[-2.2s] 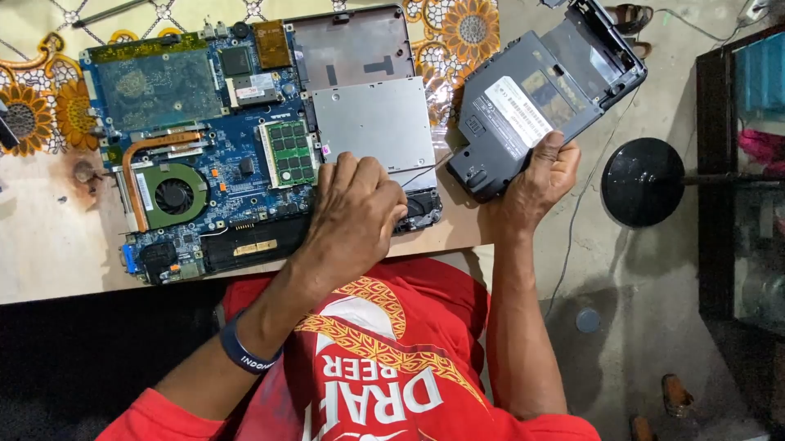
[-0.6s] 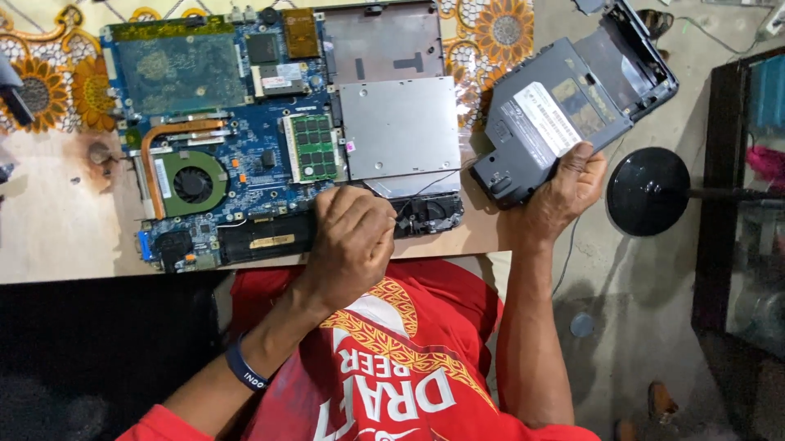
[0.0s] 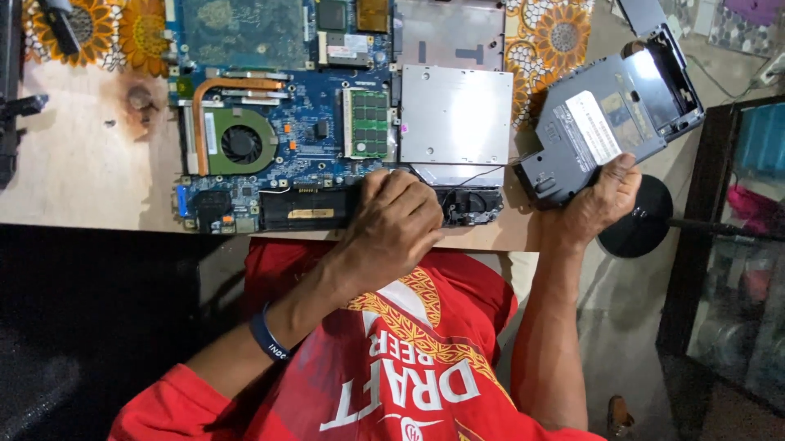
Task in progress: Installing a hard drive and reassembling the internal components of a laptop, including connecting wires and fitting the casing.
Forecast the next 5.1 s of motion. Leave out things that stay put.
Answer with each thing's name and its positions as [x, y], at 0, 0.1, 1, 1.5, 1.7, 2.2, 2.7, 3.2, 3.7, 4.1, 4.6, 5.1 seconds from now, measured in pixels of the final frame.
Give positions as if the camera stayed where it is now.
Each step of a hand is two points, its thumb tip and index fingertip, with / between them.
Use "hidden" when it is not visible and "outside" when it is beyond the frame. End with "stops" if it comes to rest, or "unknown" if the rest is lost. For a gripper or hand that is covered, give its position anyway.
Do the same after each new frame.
black plastic laptop casing piece with label: [610, 120] [612, 116] [611, 110] [603, 115] [603, 116] [611, 126] [605, 132] [598, 134] [578, 124] [554, 115] [540, 125] [524, 122]
small black power jack with red wires: hidden hidden hidden hidden hidden hidden hidden hidden [445, 222] [438, 229] [425, 224] [404, 233]
left hand: [448, 226]/[437, 216] [448, 227]/[439, 214] [429, 211]/[434, 214] [448, 210]/[452, 188] [454, 201]/[453, 190] [452, 206]/[452, 194] [442, 234]/[440, 211] [432, 232]/[424, 227] [434, 235]/[436, 228] [436, 241]/[439, 227] [427, 241]/[418, 233] [408, 249]/[409, 219]
right hand: [630, 156]/[605, 166] [633, 155]/[610, 159] [630, 156]/[613, 153] [627, 147]/[600, 161] [624, 148]/[598, 163] [630, 164]/[607, 177] [634, 172]/[610, 163] [630, 165]/[601, 163] [612, 159]/[591, 160] [583, 167]/[564, 185] [579, 174]/[560, 169] [562, 174]/[544, 155]

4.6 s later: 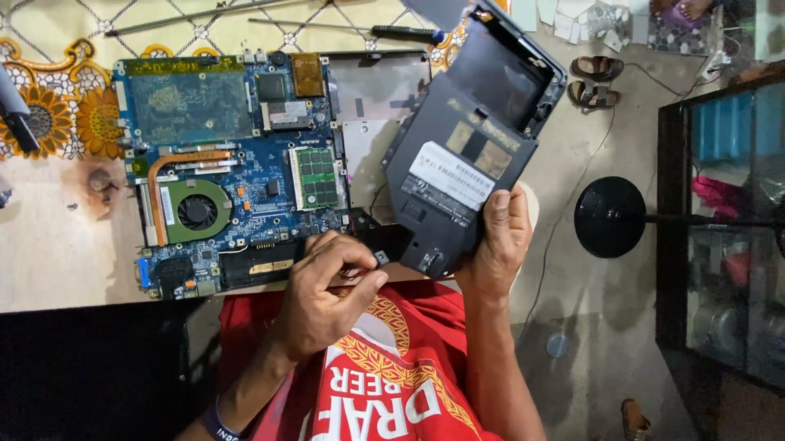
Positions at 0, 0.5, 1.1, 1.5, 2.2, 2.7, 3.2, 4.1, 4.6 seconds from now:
black plastic laptop casing piece with label: [472, 153] [454, 154] [437, 159] [432, 162] [418, 153] [400, 158] [398, 156] [390, 158] [391, 163]
small black power jack with red wires: [380, 258] [363, 268] [360, 277] [362, 276] [371, 275] [372, 275] [374, 269] [395, 276] [382, 276]
left hand: [385, 274]/[375, 268] [370, 283]/[366, 256] [368, 287]/[365, 277] [368, 287]/[366, 274] [373, 284]/[372, 269] [371, 285]/[372, 268] [370, 281]/[372, 264] [377, 280]/[372, 262] [364, 295]/[357, 293]
right hand: [512, 192]/[497, 189] [495, 195]/[479, 180] [481, 197]/[466, 182] [481, 194]/[463, 179] [477, 160]/[465, 160] [443, 168]/[435, 175] [427, 172]/[450, 154] [425, 175]/[449, 157] [423, 178]/[449, 153]

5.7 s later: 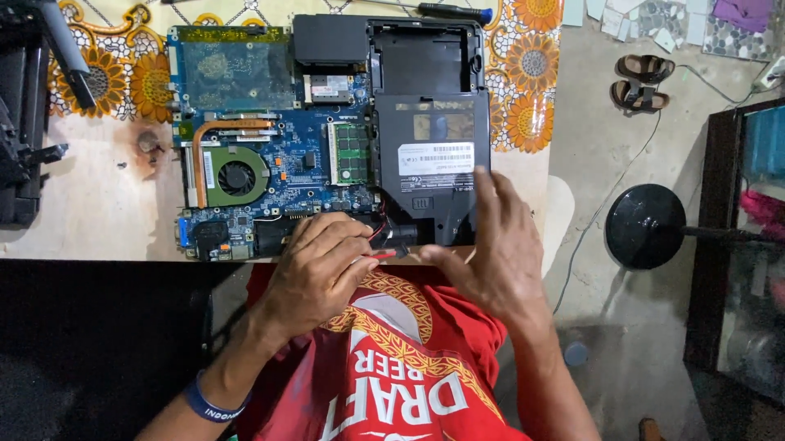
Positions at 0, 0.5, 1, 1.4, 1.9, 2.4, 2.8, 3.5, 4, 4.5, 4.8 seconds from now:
black plastic laptop casing piece with label: [429, 132] [480, 103] [577, 65] [697, 80] [670, 117] [611, 111] [596, 118] [581, 123] [592, 133] [593, 127] [593, 118]
silver optical drive: hidden [427, 148] [427, 148] [442, 144] [448, 127] [448, 88] [431, 54] [407, 55] stops
small black power jack with red wires: [400, 251] [376, 241] [422, 252] [422, 252] [422, 252] [422, 252] [422, 252] [422, 252] hidden hidden hidden
left hand: [375, 259]/[370, 254] [359, 241]/[369, 235] [383, 276]/[380, 262] [410, 193]/[433, 117] [414, 178]/[452, 107] [429, 150]/[433, 88] [406, 123]/[412, 61] [388, 145]/[393, 82] [468, 210]/[462, 180] [464, 207]/[470, 196] [481, 213]/[478, 191]
right hand: [418, 253]/[476, 163] [507, 202]/[546, 146] [618, 137]/[586, 106] [690, 164]/[664, 107] [644, 223]/[627, 165] [595, 197]/[571, 156] [586, 193]/[553, 161] [576, 183]/[549, 161] [578, 195]/[550, 165] [583, 196]/[563, 157] [587, 193]/[578, 151]

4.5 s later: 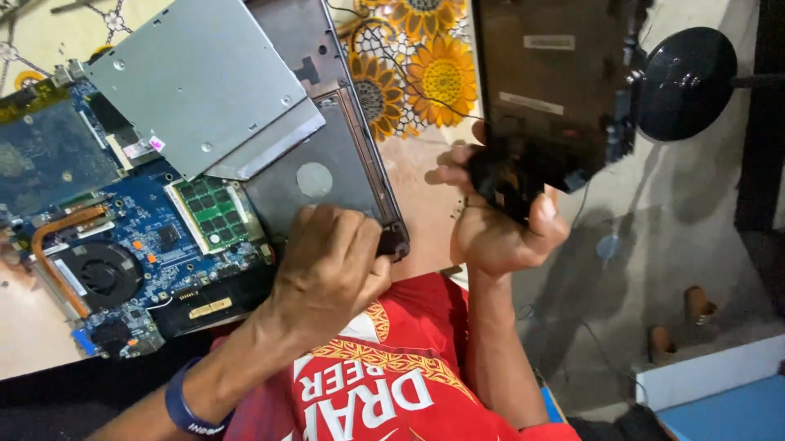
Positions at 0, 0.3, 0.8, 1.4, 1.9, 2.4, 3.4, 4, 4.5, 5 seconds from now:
black plastic laptop casing piece with label: [554, 67] [536, 53] [570, 28] [571, 1] outside outside outside hidden hidden hidden
small black power jack with red wires: hidden hidden [334, 270] [322, 290] [318, 292] [284, 305] [318, 302] [343, 303] [364, 297] [362, 292]
left hand: [376, 247]/[374, 237] [396, 255]/[382, 232] [328, 301]/[319, 287] [286, 334]/[281, 322] [283, 336]/[279, 322] [241, 363]/[258, 331] [286, 352]/[302, 339] [300, 355]/[315, 347] [336, 341]/[341, 335] [334, 335]/[340, 329]
right hand: [542, 200]/[515, 123] [546, 197]/[533, 118] [554, 202]/[536, 110] [567, 190]/[543, 122] [569, 189]/[547, 117] [539, 183]/[524, 108] unknown

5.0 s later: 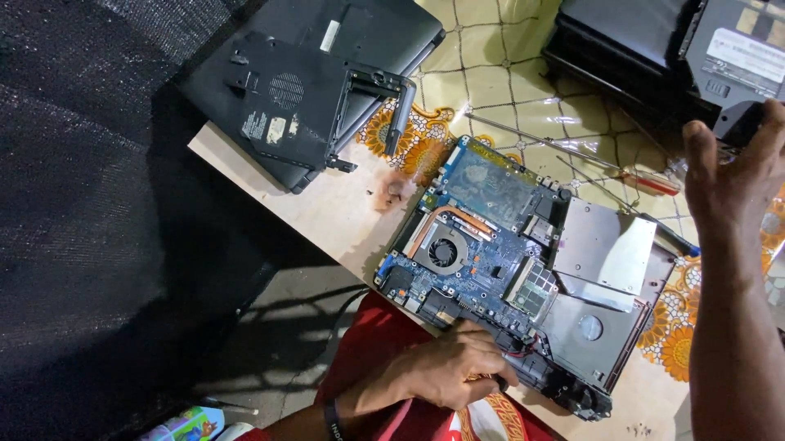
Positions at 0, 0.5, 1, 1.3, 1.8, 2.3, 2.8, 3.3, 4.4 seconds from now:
black plastic laptop casing piece with label: [740, 51] [752, 117] [752, 117] [752, 117] [752, 117] [752, 117] hidden hidden hidden
small black power jack with red wires: [500, 382] [513, 383] [548, 395] [563, 406] [570, 412] [572, 406] [575, 400] [582, 405] [606, 422]
left hand: [489, 385]/[508, 385] [505, 385]/[523, 372] [536, 399]/[560, 368] [555, 408]/[574, 401] [556, 416]/[570, 412] [560, 411]/[567, 403] [568, 410]/[572, 405] [568, 415]/[573, 410] [596, 431]/[600, 434]
right hand: [695, 119]/[766, 97] [751, 312]/[751, 304] [537, 408]/[549, 381] [543, 410]/[567, 390] [550, 418]/[579, 404] [554, 414]/[581, 400] [556, 413]/[575, 385] [567, 416]/[574, 385] [582, 432]/[587, 405]

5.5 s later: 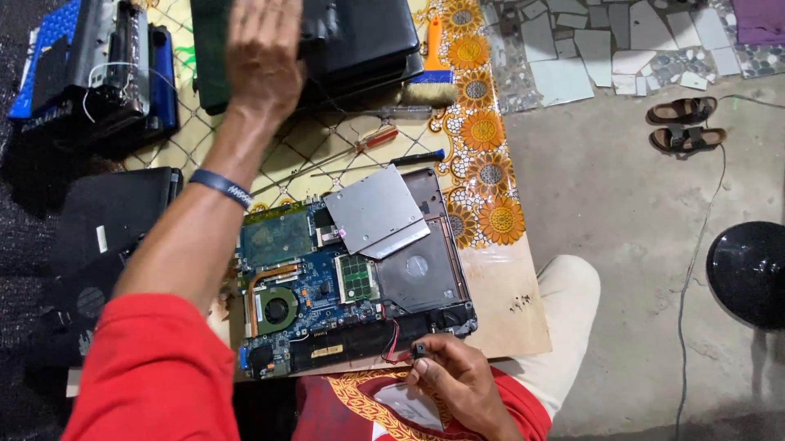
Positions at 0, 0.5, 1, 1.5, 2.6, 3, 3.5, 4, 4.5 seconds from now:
black plastic laptop casing piece with label: [307, 22] [181, 92] [100, 218] [80, 262] [221, 262] [223, 265] [198, 265] [157, 280] [83, 291]
small black power jack with red wires: [420, 350] [414, 344] [405, 342] [402, 342] [391, 353] [390, 352] [391, 351] [386, 354] [374, 337]
left hand: [285, 24]/outside [211, 158]/[212, 125] [107, 329]/[102, 310] [38, 394]/outside [175, 411]/[169, 406] [178, 415]/[173, 417] [161, 408]/[115, 403] [122, 420]/[96, 399] [82, 410]/[97, 400]
right hand: [419, 364]/[411, 352] [415, 357]/[407, 347] [407, 354]/[400, 342] [407, 358]/[399, 342] [396, 369]/[388, 354] [394, 369]/[388, 355] [395, 367]/[388, 352] [388, 369]/[383, 353] [377, 351]/[371, 338]

